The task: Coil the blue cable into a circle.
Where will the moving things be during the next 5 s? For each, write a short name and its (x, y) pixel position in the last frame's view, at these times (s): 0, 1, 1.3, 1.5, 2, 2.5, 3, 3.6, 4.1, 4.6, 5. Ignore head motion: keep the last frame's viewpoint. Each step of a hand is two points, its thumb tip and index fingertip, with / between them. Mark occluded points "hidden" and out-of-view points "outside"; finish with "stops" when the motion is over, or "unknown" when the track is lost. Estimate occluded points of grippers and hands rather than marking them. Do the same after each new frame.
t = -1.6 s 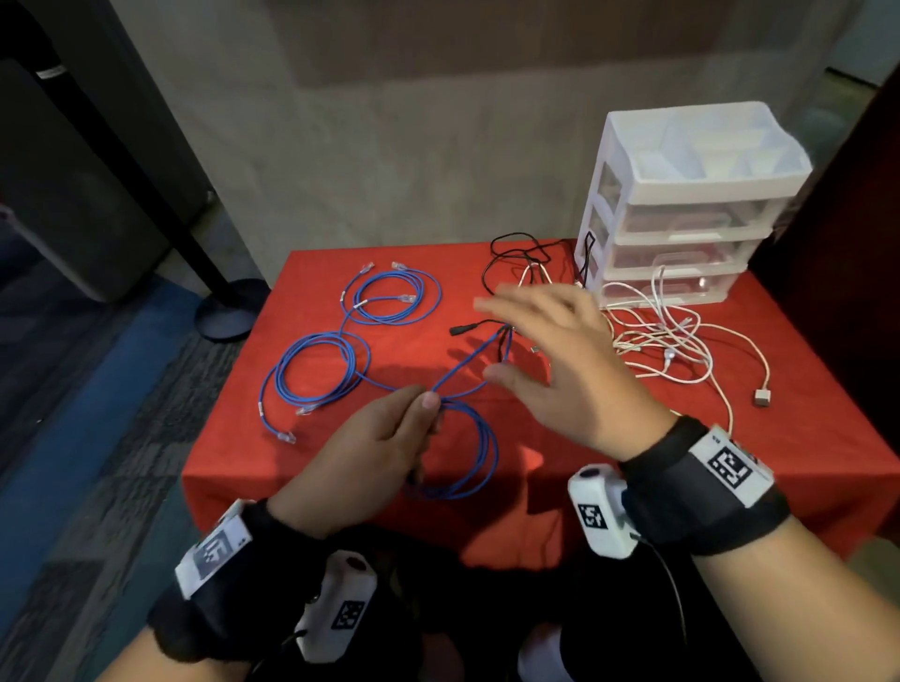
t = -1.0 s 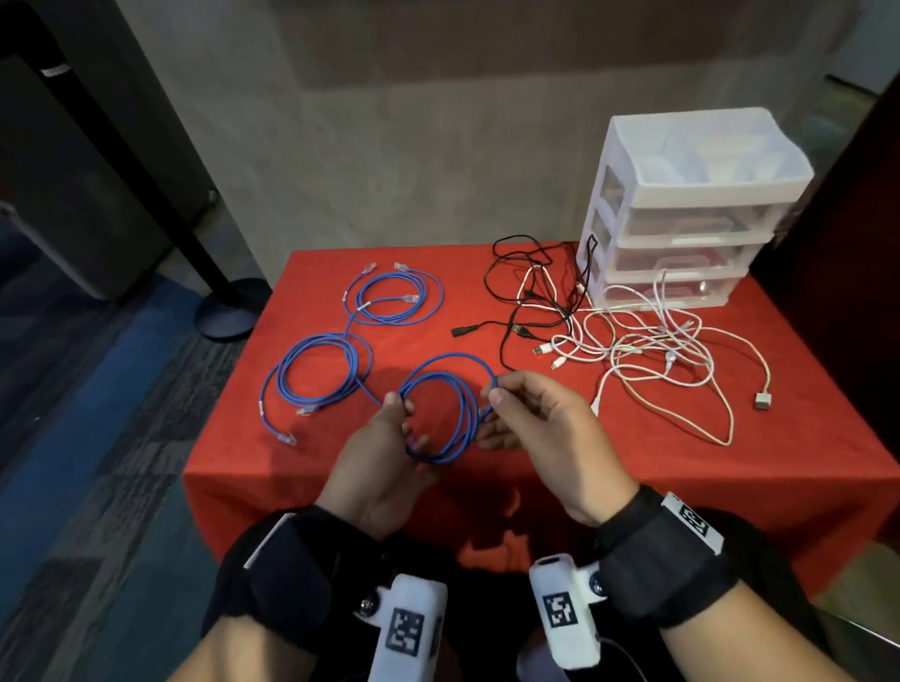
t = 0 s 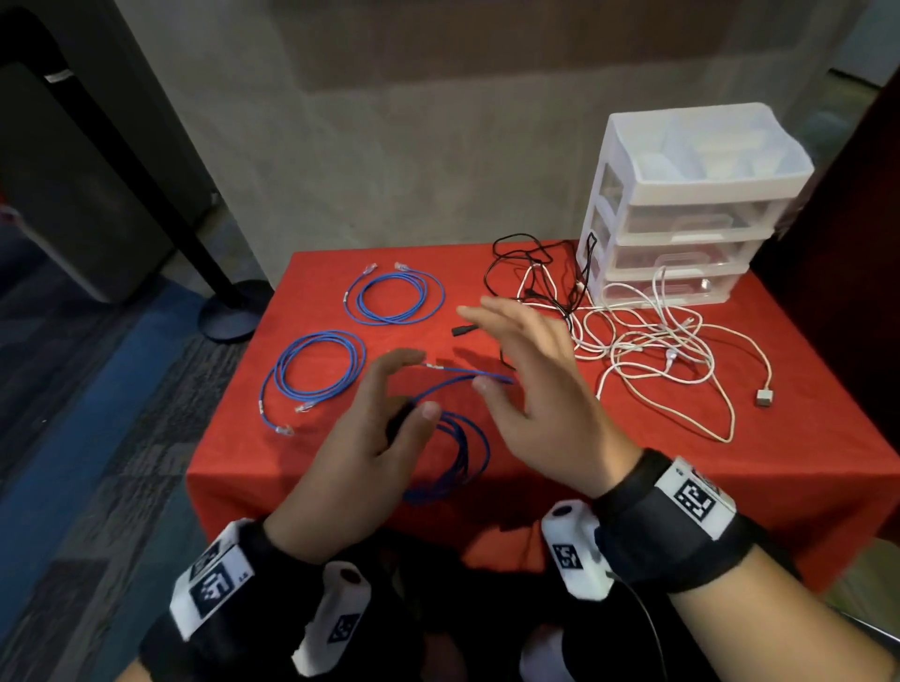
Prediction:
blue ethernet cable: (450, 447) (450, 429) (462, 419) (450, 398) (344, 363) (385, 377) (357, 363) (350, 340) (437, 367) (470, 434) (462, 493)
left hand: (430, 405)/(434, 364) (429, 366)/(430, 401) (443, 358)/(446, 394) (409, 339)/(420, 368) (284, 315)/(311, 344) (336, 334)/(362, 361) (299, 347)/(326, 362) (303, 334)/(332, 348) (384, 353)/(411, 369) (435, 369)/(447, 399) (460, 422)/(452, 451)
right hand: (479, 379)/(461, 321) (504, 361)/(487, 389) (547, 318)/(519, 343) (479, 376)/(470, 381) (534, 411)/(535, 426) (548, 354)/(529, 359) (554, 402)/(538, 415) (547, 384)/(531, 386) (482, 419)/(466, 413) (521, 365)/(511, 329) (542, 317)/(540, 322)

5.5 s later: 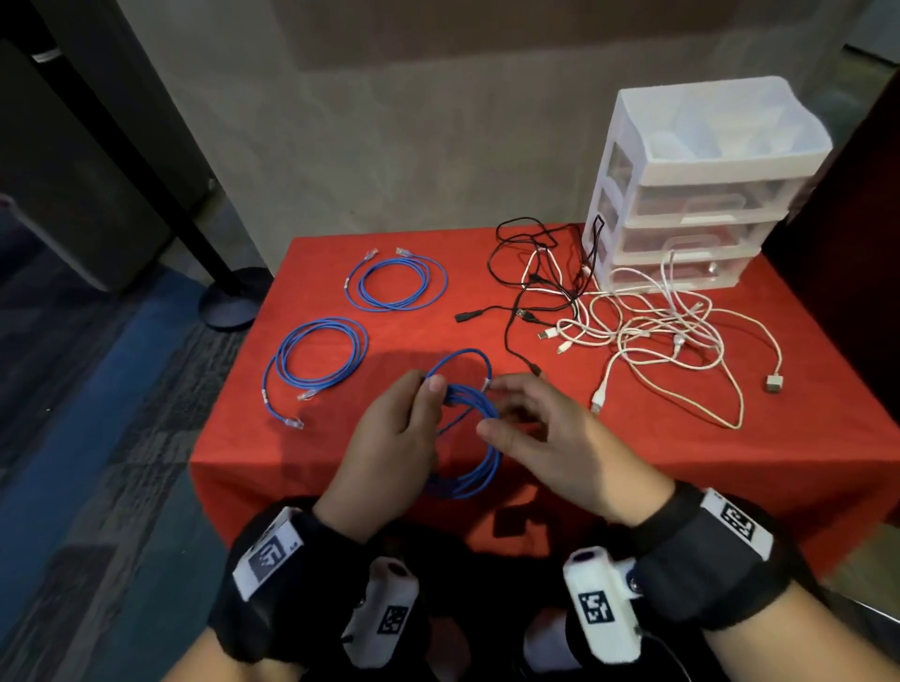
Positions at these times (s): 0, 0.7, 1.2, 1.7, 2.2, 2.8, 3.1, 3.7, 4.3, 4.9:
blue ethernet cable: (460, 433) (446, 428) (488, 436) (436, 418) (471, 406) (450, 398) (462, 390) (478, 397) (427, 398) (391, 395)
left hand: (440, 377)/(438, 415) (419, 369)/(419, 407) (444, 370)/(447, 398) (390, 357)/(380, 386) (421, 366)/(439, 393) (395, 363)/(413, 385) (404, 355)/(423, 378) (430, 376)/(456, 387) (398, 385)/(407, 396) (326, 387)/(320, 374)
right hand: (474, 433)/(486, 390) (520, 406)/(505, 402) (488, 407)/(488, 360) (519, 412)/(520, 421) (507, 379)/(511, 373) (469, 416)/(480, 433) (500, 392)/(496, 386) (504, 396)/(508, 390) (500, 390)/(499, 370) (441, 439)/(441, 421)

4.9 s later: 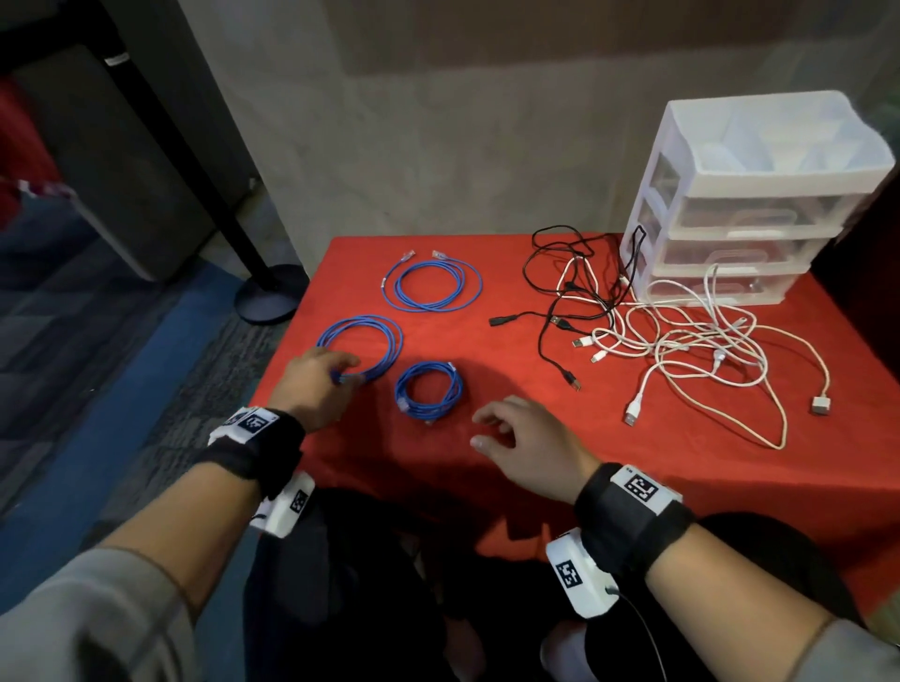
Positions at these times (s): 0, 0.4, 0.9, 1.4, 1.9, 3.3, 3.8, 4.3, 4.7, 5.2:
blue ethernet cable: (359, 347) (326, 337) (491, 306) (519, 362) (621, 356) (591, 421) (585, 404) (597, 435) (612, 434) (605, 443)
left hand: (361, 382)/(355, 369) (320, 307)/(326, 328) (454, 270)/(476, 275) (468, 299)/(498, 319) (478, 327)/(482, 336) (521, 360)/(537, 357) (514, 299)/(583, 335) (564, 337)/(575, 350) (564, 343)/(587, 383) (553, 336)/(569, 402)
right hand: (473, 439)/(473, 422) (497, 436)/(494, 432) (489, 408)/(489, 383) (616, 377)/(613, 391) (843, 245)/(807, 262) (652, 305)/(624, 296) (555, 406)/(572, 413) (608, 351)/(604, 348) (610, 349)/(603, 353) (591, 381)/(579, 372)

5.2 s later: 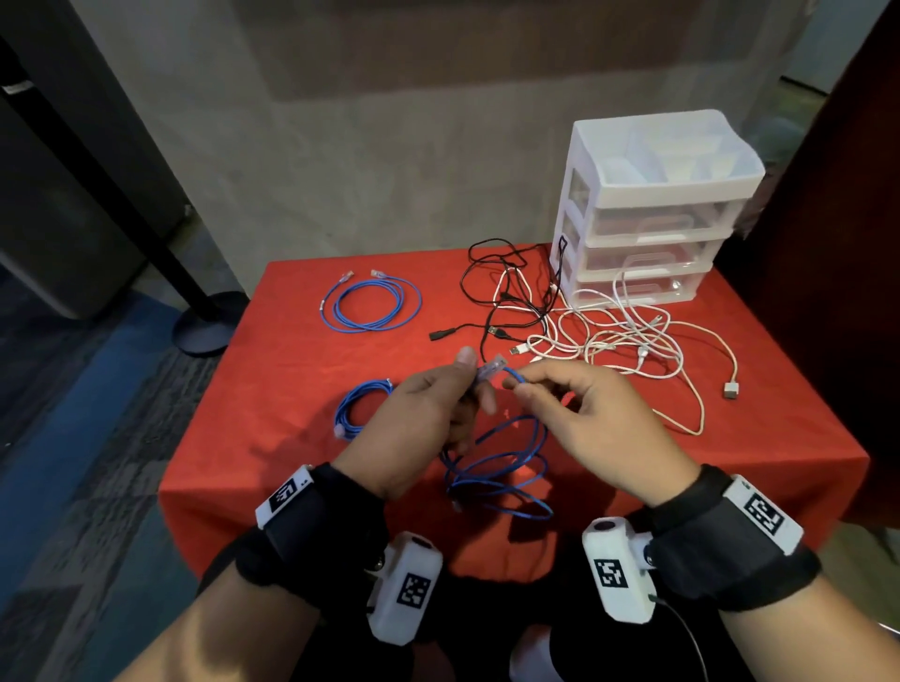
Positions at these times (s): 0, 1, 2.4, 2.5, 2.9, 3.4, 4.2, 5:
blue ethernet cable: (499, 450) (466, 443) (511, 437) (491, 408) (421, 377) (468, 408) (492, 422) (496, 434)
left hand: (472, 348)/(493, 411) (378, 311)/(397, 333) (462, 358)/(481, 390) (436, 338)/(454, 359) (346, 308)/(359, 318) (383, 337)/(395, 359) (465, 376)/(478, 359) (461, 380)/(476, 409)
right hand: (514, 388)/(502, 381) (495, 467)/(507, 480) (519, 367)/(512, 335) (507, 369)/(516, 321) (496, 493)/(495, 496) (560, 374)/(550, 377) (506, 396)/(492, 365) (499, 390)/(480, 362)

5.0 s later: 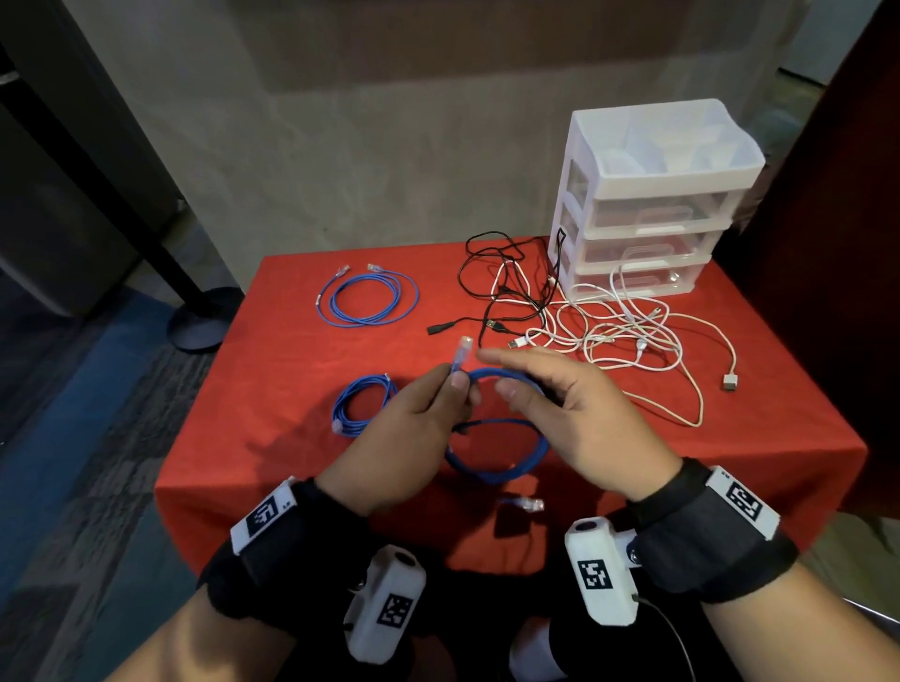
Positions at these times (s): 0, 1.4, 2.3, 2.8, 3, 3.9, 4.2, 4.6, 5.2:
blue ethernet cable: (496, 427) (463, 444) (470, 412) (478, 389) (471, 376) (488, 416) (491, 435) (435, 362) (453, 359)
left hand: (460, 373)/(476, 402) (433, 386)/(443, 418) (437, 351)/(479, 394) (427, 359)/(451, 385) (409, 342)/(427, 363) (440, 359)/(480, 379) (448, 363)/(489, 395) (375, 326)/(395, 345) (385, 321)/(407, 342)
right hand: (498, 383)/(480, 354) (582, 304)/(570, 315) (477, 420)/(453, 406) (464, 443)/(447, 425) (464, 446)/(442, 420) (503, 359)/(481, 355) (509, 381)/(480, 372) (497, 379)/(535, 308) (508, 383)/(491, 368)

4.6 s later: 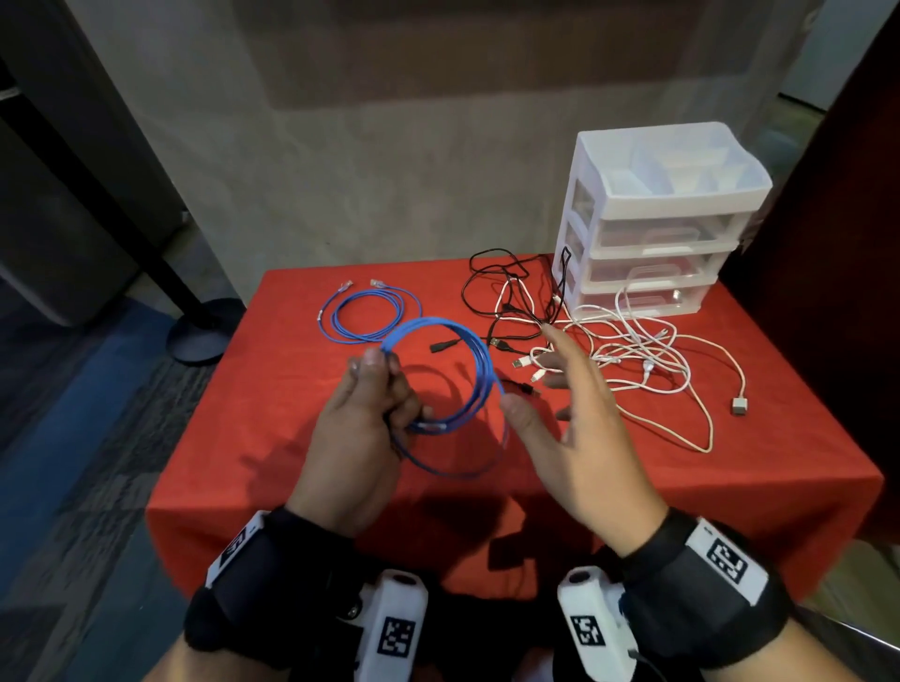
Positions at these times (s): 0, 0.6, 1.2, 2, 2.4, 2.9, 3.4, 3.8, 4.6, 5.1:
blue ethernet cable: (440, 385) (458, 382) (498, 440) (488, 424) (481, 420) (498, 443) (487, 442) (493, 449) (491, 444) (475, 436)
left hand: (379, 347)/(399, 368) (390, 343)/(412, 365) (451, 385)/(466, 413) (445, 378)/(453, 408) (444, 367)/(453, 395) (464, 378)/(480, 405) (452, 384)/(458, 413) (486, 386)/(492, 424) (459, 391)/(467, 417) (448, 379)/(461, 393)
right hand: (504, 403)/(542, 331) (514, 407)/(496, 391) (504, 393)/(512, 343) (559, 365)/(545, 356) (513, 389)/(502, 389) (497, 406)/(478, 377) (539, 349)/(539, 342) (507, 381)/(489, 369) (524, 391)/(504, 408) (498, 394)/(491, 385)

